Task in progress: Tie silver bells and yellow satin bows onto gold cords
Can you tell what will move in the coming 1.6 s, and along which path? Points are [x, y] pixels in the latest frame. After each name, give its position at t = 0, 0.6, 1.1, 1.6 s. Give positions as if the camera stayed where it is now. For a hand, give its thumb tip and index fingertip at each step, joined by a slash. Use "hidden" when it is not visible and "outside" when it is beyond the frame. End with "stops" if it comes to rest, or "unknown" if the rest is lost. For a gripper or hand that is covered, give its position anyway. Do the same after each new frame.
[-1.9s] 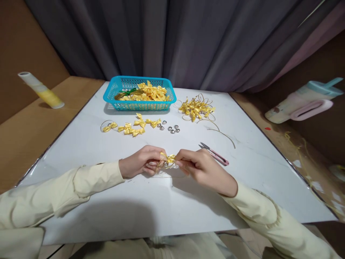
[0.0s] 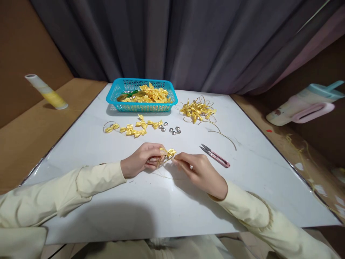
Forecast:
right hand: [176, 161]/[174, 167] [173, 162]/[174, 169] [174, 164]/[174, 171] [170, 157]/[168, 143]

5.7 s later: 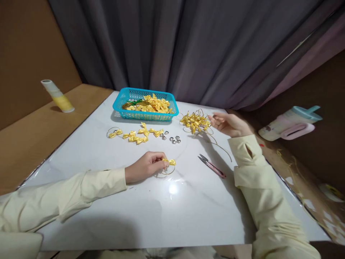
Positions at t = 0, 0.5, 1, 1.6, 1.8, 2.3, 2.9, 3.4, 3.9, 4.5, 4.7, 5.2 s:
sewing needle with yellow thread: [209, 117] [193, 124] [195, 124] [183, 124] hidden hidden hidden hidden hidden hidden hidden hidden
right hand: [214, 115]/[216, 115] [198, 122]/[200, 120] [197, 122]/[198, 119] [194, 126]/[188, 120] [188, 133]/[181, 130] [171, 170]/[170, 173] [171, 172]/[174, 170] [173, 166]/[174, 163] [174, 166]/[171, 167] [174, 166]/[171, 167] [173, 166]/[170, 167] [192, 148]/[181, 144]

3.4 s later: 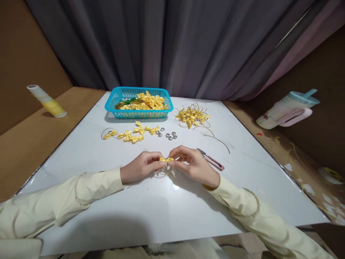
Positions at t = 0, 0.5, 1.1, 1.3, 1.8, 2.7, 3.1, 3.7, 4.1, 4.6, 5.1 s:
yellow satin bow with silver bell and gold cord: [167, 162] [165, 162] [165, 162] [164, 162] [167, 160] [165, 155] stops
left hand: [166, 162]/[161, 170] [166, 162]/[162, 170] [165, 161]/[163, 170] [165, 161]/[163, 170] [166, 159]/[163, 169] [164, 154]/[163, 163] stops
right hand: [168, 162]/[170, 159] [170, 162]/[167, 163] [170, 162]/[167, 164] [169, 162]/[166, 163] [187, 142]/[176, 139] [174, 158]/[171, 163] [172, 162]/[170, 168] [171, 165]/[169, 168] stops

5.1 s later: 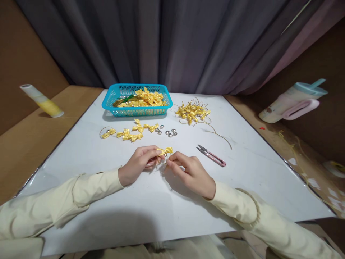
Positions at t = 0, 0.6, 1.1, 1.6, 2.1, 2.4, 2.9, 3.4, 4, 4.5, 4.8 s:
left hand: [162, 150]/[161, 160] [161, 150]/[158, 159] [160, 150]/[158, 160] [161, 151]/[155, 160] [161, 151]/[157, 160] [161, 151]/[156, 160] [161, 151]/[157, 160] [162, 153]/[157, 161] [163, 152]/[161, 162] [163, 157]/[162, 165] [164, 159]/[162, 167]

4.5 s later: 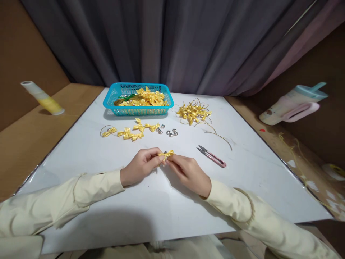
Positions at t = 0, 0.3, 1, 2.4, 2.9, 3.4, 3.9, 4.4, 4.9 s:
yellow satin bow with silver bell and gold cord: [167, 155] [167, 156] [164, 158] [167, 163] stops
sewing needle with yellow thread: hidden hidden hidden hidden hidden hidden [197, 113] [207, 110] [199, 115]
left hand: [164, 157]/[163, 164] [165, 158]/[162, 166] [163, 160]/[159, 166] [166, 164]/[161, 169] stops
right hand: [170, 162]/[167, 167] [170, 163]/[170, 171] [161, 154]/[155, 143] unknown

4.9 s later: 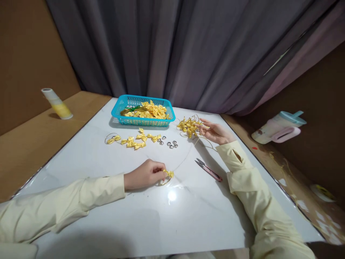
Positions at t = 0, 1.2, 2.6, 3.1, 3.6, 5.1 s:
yellow satin bow with silver bell and gold cord: [168, 175] [170, 163] [170, 159] [173, 165] [171, 170] [171, 175]
sewing needle with yellow thread: [198, 129] hidden hidden hidden [178, 169] [173, 178]
left hand: [168, 175]/[161, 181] [169, 166]/[164, 176] [170, 164]/[167, 170] [171, 171]/[166, 178] [171, 175]/[165, 181] [168, 180]/[165, 185]
right hand: [203, 125]/[201, 120] [171, 171]/[170, 177] [169, 171]/[169, 179] [178, 170]/[172, 154] [179, 168]/[183, 172] [173, 180]/[178, 189]

